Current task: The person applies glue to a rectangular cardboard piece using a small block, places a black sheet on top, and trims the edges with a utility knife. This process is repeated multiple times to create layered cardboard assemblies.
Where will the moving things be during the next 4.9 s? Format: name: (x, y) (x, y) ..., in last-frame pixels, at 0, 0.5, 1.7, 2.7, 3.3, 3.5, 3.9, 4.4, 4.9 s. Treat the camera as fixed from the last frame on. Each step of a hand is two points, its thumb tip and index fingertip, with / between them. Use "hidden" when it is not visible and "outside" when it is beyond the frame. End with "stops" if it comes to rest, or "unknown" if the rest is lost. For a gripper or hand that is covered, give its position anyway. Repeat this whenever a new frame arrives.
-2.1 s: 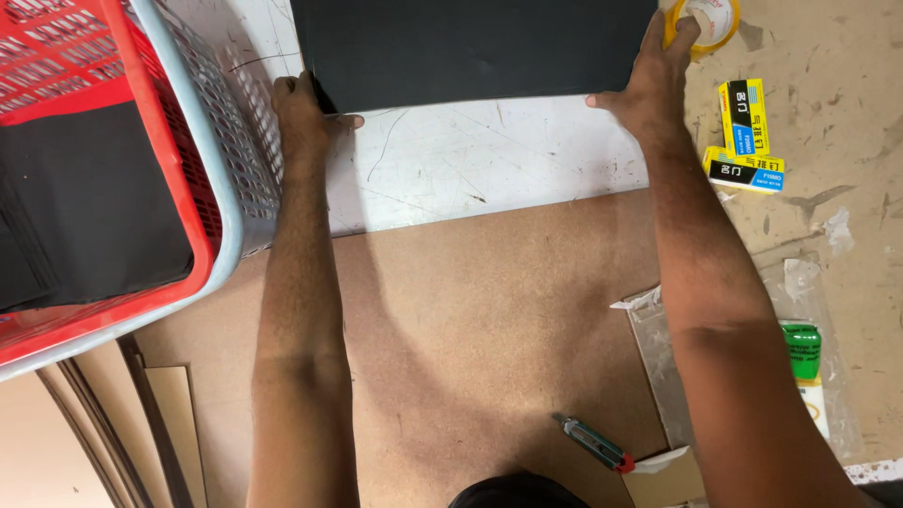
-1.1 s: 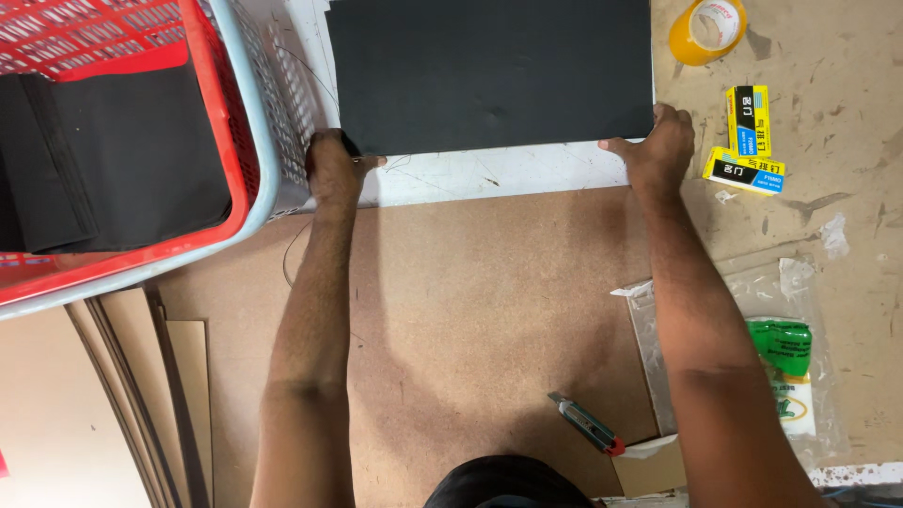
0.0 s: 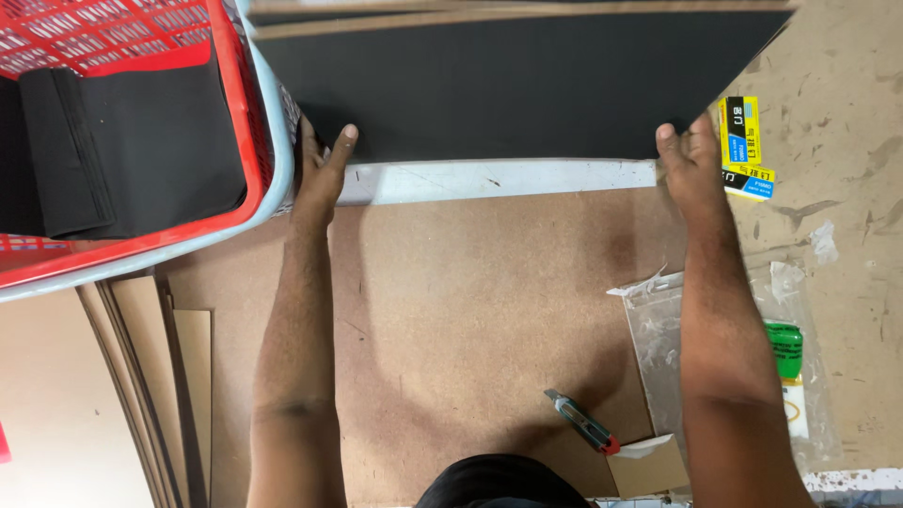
stack of black-covered boards: (508, 85) (496, 128) (485, 223) (485, 223) (485, 223) (485, 223) hidden hidden hidden
green and red utility knife: (584, 422) (584, 422) (584, 422) (834, 481) (862, 487) (862, 487) (862, 487) (862, 487) hidden
rectangular cardboard panel: (63, 402) (63, 402) (63, 402) (127, 467) (528, 458) (526, 432) (526, 429) (528, 461) (560, 488)
small square glue spreader card: (648, 467) (648, 467) (648, 467) (648, 467) (766, 501) (827, 500) (721, 443) outside outside
left hand: (349, 130)/(314, 114) (344, 160)/(314, 143) (270, 334)/(242, 325) outside outside outside/(486, 502) (494, 500)/(463, 449) outside/(470, 491) (431, 506)/(433, 463)
right hand: (667, 126)/(676, 96) (645, 148)/(672, 107) (599, 379)/(613, 367) (772, 485)/(819, 496) outside outside (753, 478)/(753, 460) outside outside

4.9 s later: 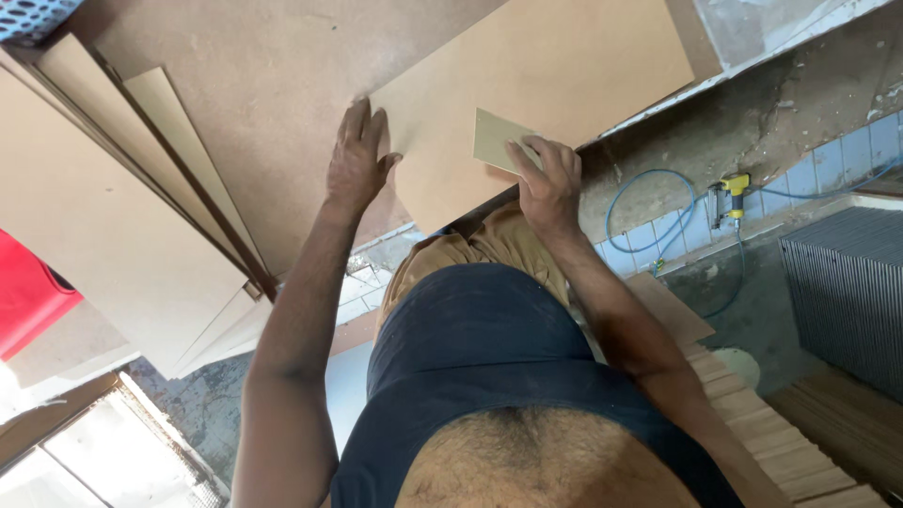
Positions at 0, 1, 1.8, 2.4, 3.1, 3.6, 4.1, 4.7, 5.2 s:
rectangular cardboard panel: (525, 85) (515, 86) (437, 79) (441, 88) (469, 82) (442, 103) (458, 90) (486, 98) (494, 103)
small square glue spreader card: (502, 143) (527, 175) (472, 230) (476, 150) (591, 160) (582, 69) (504, 183) (417, 214) (572, 56)
left hand: (398, 158)/(380, 109) (423, 149)/(392, 120) (396, 149)/(367, 83) (397, 153)/(371, 87) (428, 174)/(421, 148) (327, 194)/(310, 159) (329, 173)/(297, 114) (365, 162)/(329, 100) (372, 167)/(340, 106)
right hand: (523, 168)/(515, 145) (539, 186)/(535, 175) (489, 226)/(480, 214) (480, 159)/(475, 153) (596, 165)/(594, 156) (599, 81)/(600, 70) (519, 177)/(513, 163) (426, 220)/(421, 204) (559, 88)/(561, 71)

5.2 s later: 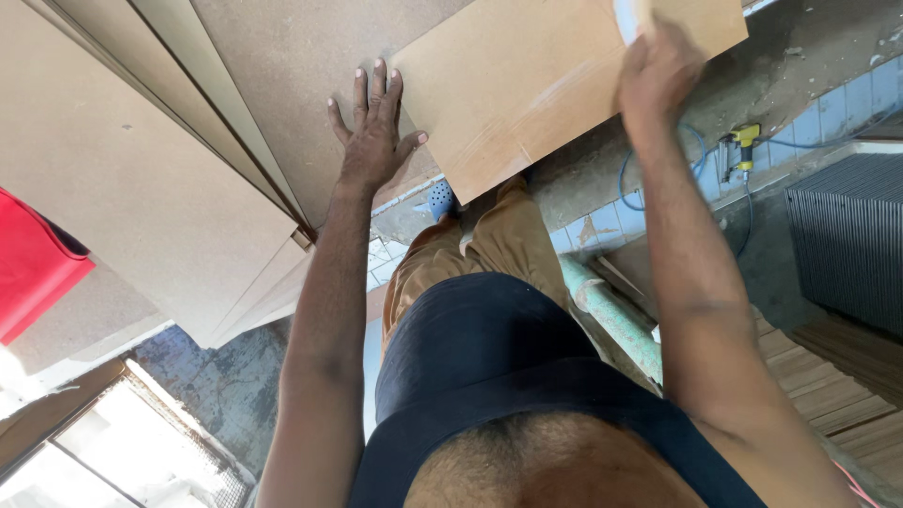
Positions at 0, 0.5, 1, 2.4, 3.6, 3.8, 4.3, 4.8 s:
rectangular cardboard panel: (562, 68) (565, 58) (564, 60) (490, 35) (486, 55) (477, 53) (490, 58) (497, 57)
small square glue spreader card: (634, 17) (467, 136) (462, 206) (497, 150) (651, 20) (616, 38) (551, 149) (520, 156)
left hand: (427, 139)/(395, 73) (410, 116)/(397, 66) (405, 117)/(390, 69) (444, 126)/(428, 76) (421, 196)/(358, 150) (420, 203)/(377, 174) (426, 212)/(375, 188) (426, 215)/(374, 192)
right hand: (637, 50)/(641, 30) (497, 136)/(491, 123) (494, 213)/(497, 209) (517, 170)/(514, 162) (673, 35)/(665, 23) (631, 83)/(630, 71) (576, 162)/(573, 156) (540, 184)/(540, 178)

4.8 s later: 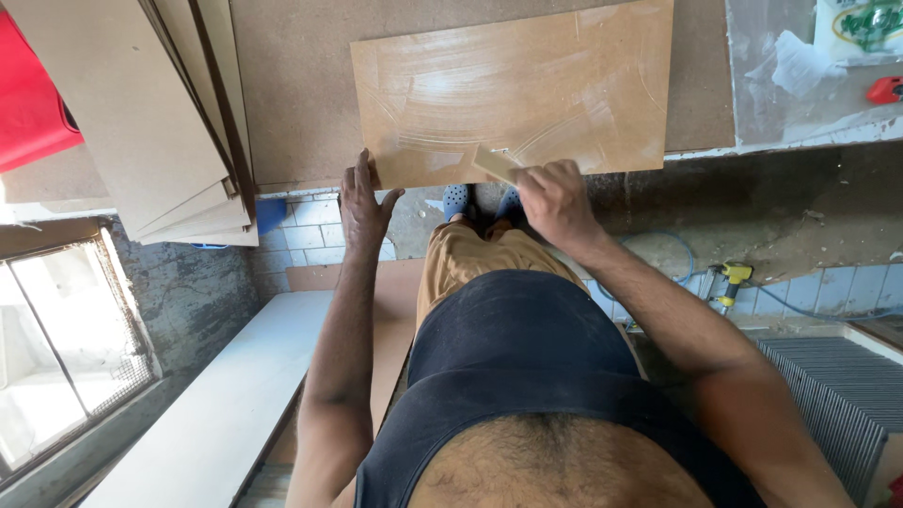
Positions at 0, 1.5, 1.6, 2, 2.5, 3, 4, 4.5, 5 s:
rectangular cardboard panel: (514, 96) (485, 89) stops
small square glue spreader card: (497, 165) (699, 79) stops
black cover sheet: hidden hidden hidden hidden hidden outside (466, 210) (465, 176) (455, 95)
right hand: (505, 193)/(507, 189) (586, 154)/(586, 156) (579, 149)/(583, 150) (550, 101)/(559, 98) outside outside (586, 127)/(595, 124) (616, 101)/(615, 98) outside

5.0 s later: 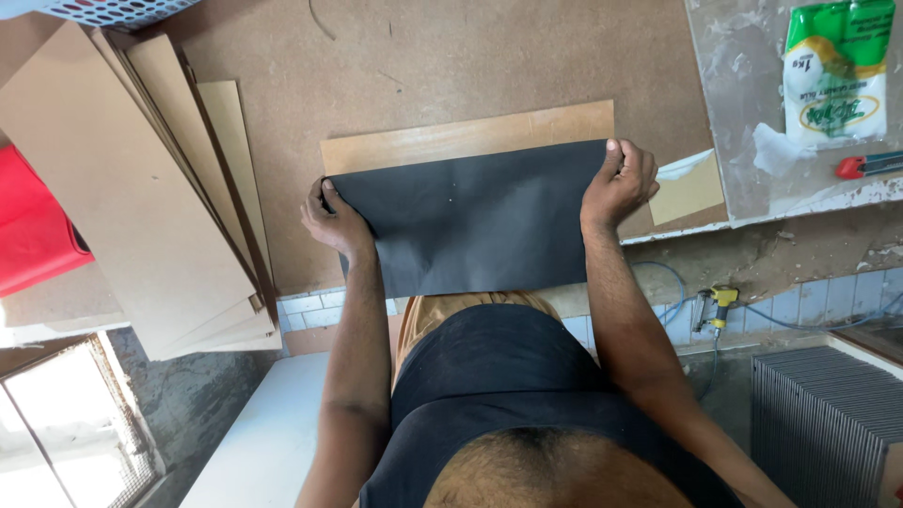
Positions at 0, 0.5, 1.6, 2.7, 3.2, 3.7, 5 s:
black cover sheet: (468, 220) (468, 202) (471, 197) (485, 197) stops
left hand: (327, 185)/(324, 183) (323, 160)/(318, 157) (326, 157)/(327, 163) (390, 176)/(363, 156) (432, 185)/(400, 153) (430, 195)/(394, 162) (465, 201)/(441, 158)
right hand: (612, 143)/(616, 146) (611, 118)/(615, 120) (611, 117)/(618, 121) (452, 168)/(482, 121) (563, 151)/(625, 105) (528, 212)/(583, 160) (440, 230)/(458, 164)

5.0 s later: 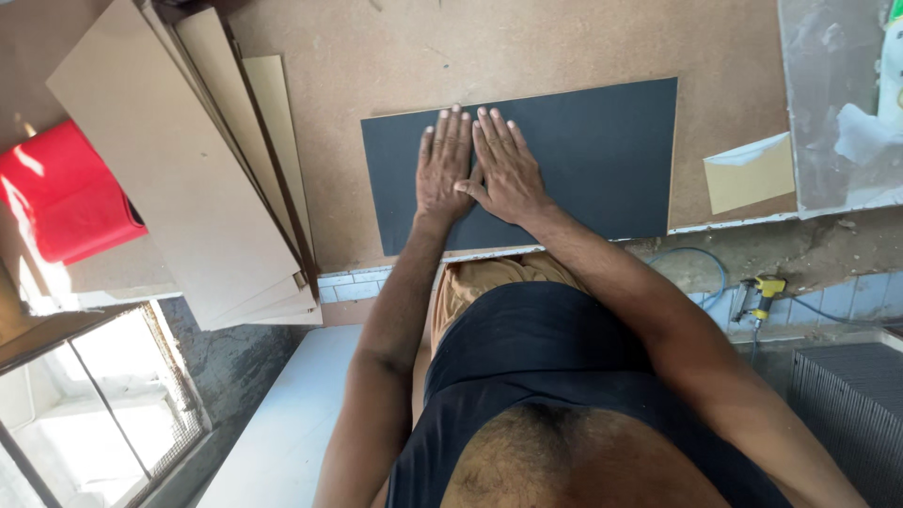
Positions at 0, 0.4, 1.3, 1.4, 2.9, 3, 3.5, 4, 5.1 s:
green and red utility knife: outside outside outside outside (399, 332) (398, 333) (401, 329) (580, 349) (504, 255)
black cover sheet: (522, 167) (522, 167) (486, 98) (488, 111) (462, 165) (461, 166) (461, 172) (482, 167) (415, 192)
left hand: (489, 159)/(466, 111) (404, 140)/(361, 105) (391, 222)/(374, 211) (436, 262)/(419, 261) (403, 281)/(412, 278) (404, 281)/(413, 278) (409, 277)/(415, 276) (406, 281)/(411, 279) (344, 293)/(348, 291)
right hand: (461, 188)/(484, 118) (603, 109)/(679, 60) (877, 13)/outside outside (444, 299)/(419, 289) (446, 300)/(419, 292) (446, 297)/(422, 287) (624, 312)/(594, 294) (534, 233)/(527, 209)

